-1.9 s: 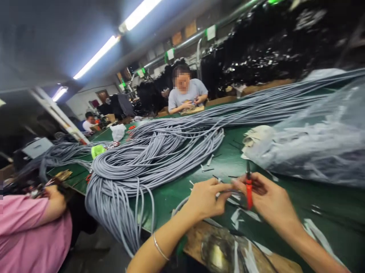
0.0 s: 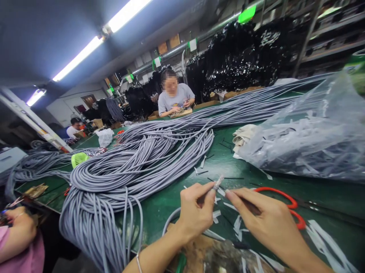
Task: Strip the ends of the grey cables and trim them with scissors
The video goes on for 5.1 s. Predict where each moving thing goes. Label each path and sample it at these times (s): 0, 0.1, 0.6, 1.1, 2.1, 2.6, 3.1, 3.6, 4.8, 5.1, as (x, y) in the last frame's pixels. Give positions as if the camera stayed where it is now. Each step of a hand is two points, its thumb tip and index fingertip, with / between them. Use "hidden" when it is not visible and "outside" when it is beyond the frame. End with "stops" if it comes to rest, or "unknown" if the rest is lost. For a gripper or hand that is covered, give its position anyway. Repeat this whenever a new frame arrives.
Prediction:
left hand: (214, 190)/(221, 186) (215, 191)/(221, 187) (217, 191)/(225, 191) (207, 185)/(210, 182) (213, 191)/(217, 191) (215, 196)/(221, 197) (206, 184)/(215, 193) (221, 191)/(222, 206) (215, 188)/(213, 198) (219, 189)/(217, 200)
right hand: (227, 192)/(225, 202) (226, 192)/(224, 202) (227, 193)/(222, 200) (228, 200)/(223, 203) (227, 190)/(224, 199) (221, 194)/(219, 206) (223, 199)/(222, 205) (228, 192)/(222, 196) stops

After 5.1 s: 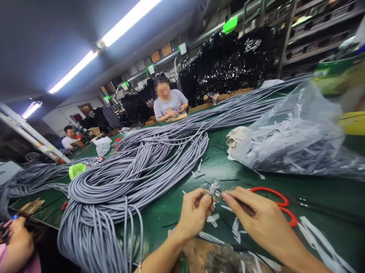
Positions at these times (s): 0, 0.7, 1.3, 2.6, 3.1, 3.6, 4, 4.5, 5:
grey cable: (210, 193) (215, 201) (221, 194) (211, 194) (218, 202) (220, 209) (204, 197) (208, 199) (209, 200)
left hand: (213, 193)/(214, 204) (214, 198)/(212, 217) (221, 192)/(216, 199) (217, 196)/(210, 181) (222, 201)/(227, 218) (218, 210)/(223, 219) (201, 196)/(208, 199) (205, 198)/(212, 201) (207, 200)/(212, 203)
right hand: (224, 194)/(219, 202) (218, 200)/(214, 185) (225, 198)/(229, 195) (219, 202)/(210, 209) (218, 194)/(222, 205) (210, 199)/(230, 217) (217, 193)/(220, 201) (225, 200)/(219, 200) (230, 201)/(222, 203)

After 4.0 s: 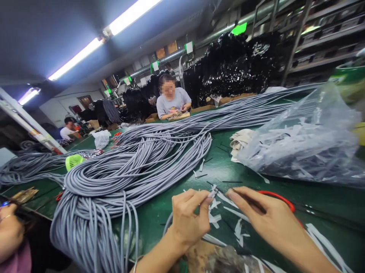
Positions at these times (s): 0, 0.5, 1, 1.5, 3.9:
grey cable: (210, 196) (214, 199) (216, 200) (217, 201) (225, 213)
left hand: (207, 196)/(214, 199) (211, 198)/(217, 201) (213, 200)/(218, 203) (213, 200)/(219, 204) (223, 210)/(227, 217)
right hand: (225, 193)/(226, 202) (235, 201)/(226, 201) (240, 203)/(229, 204) stops

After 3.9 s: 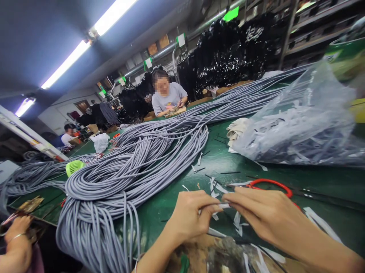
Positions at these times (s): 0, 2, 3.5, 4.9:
red-handled scissors: (267, 187) (267, 187) (261, 197) (239, 187)
grey cable: (221, 206) (229, 207) (198, 186) (204, 195)
left hand: (218, 202)/(224, 209) (226, 210)/(236, 216) (201, 185)/(210, 193) (210, 196)/(210, 192)

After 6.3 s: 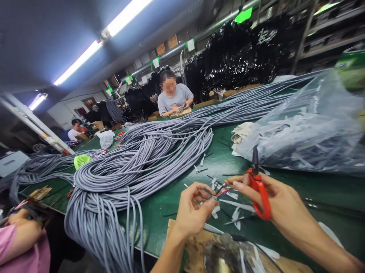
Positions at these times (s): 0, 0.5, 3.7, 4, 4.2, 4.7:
red-handled scissors: (258, 188) hidden (270, 197) (263, 195) stops
grey cable: hidden hidden hidden (178, 202) (209, 210) (226, 220)
left hand: (225, 200)/(213, 196) (214, 195)/(205, 194) unknown

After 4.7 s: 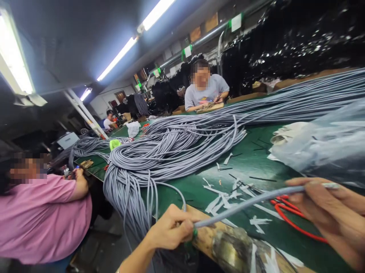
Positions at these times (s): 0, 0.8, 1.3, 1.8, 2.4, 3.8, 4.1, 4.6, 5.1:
grey cable: (240, 208) (240, 205) (238, 198) (233, 198) (228, 197) (229, 198) (232, 199) (229, 199) (237, 203)
left hand: (196, 227)/(217, 234) (234, 205)/(248, 208) (236, 200)/(247, 198) (231, 201)/(242, 195) (225, 197)/(236, 197) (227, 197)/(235, 206) (227, 198)/(236, 207) (226, 193)/(234, 213) (233, 197)/(238, 219)
right hand: (291, 184)/(278, 183) (247, 195)/(243, 197) (248, 187)/(244, 186) (247, 197)/(243, 205) (245, 198)/(242, 210) (247, 194)/(244, 200) (250, 196)/(244, 199) (239, 205)/(241, 209) (249, 190)/(245, 196)

